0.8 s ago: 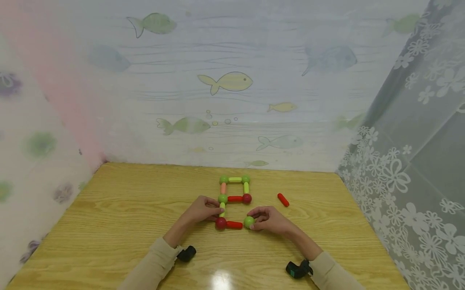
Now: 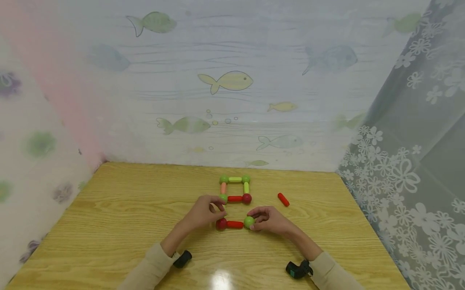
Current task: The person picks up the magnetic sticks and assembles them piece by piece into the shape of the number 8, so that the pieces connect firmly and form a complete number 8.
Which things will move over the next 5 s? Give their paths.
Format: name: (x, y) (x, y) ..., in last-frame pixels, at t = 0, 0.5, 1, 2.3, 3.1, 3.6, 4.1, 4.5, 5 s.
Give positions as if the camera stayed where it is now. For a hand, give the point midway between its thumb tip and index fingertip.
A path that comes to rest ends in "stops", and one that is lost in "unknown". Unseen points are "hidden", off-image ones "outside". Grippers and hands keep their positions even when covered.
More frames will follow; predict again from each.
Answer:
red magnetic stick: (283, 199) (283, 199) (283, 199) hidden (283, 200) (281, 202) (269, 210) (257, 213) (250, 216)
left hand: (225, 210) (230, 223) (230, 225) (228, 234) (231, 225) (230, 225) (230, 225) (229, 222) (227, 231)
right hand: (248, 221) (247, 222) (247, 222) (267, 204) (282, 195) (278, 204) (267, 211) (255, 213) (247, 217)

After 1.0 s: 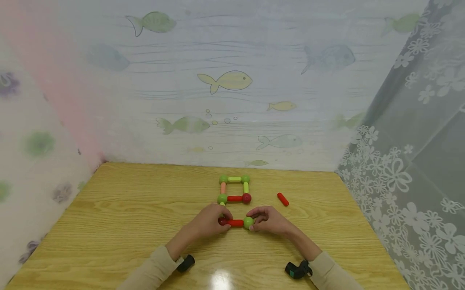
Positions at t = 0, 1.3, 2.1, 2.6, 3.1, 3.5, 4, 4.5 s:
red magnetic stick: (283, 199) hidden (283, 199) (280, 202) (268, 209) (257, 213) (249, 216) (246, 216)
red magnetic stick: (235, 223) (234, 232) (236, 224) (236, 225) (235, 225) (234, 222) (232, 231) (233, 233)
left hand: (229, 224) (227, 233) (230, 224) (230, 224) (230, 224) (229, 222) (227, 231) (227, 232)
right hand: (246, 222) (267, 203) (281, 195) (277, 204) (266, 211) (255, 213) (247, 216) (244, 217)

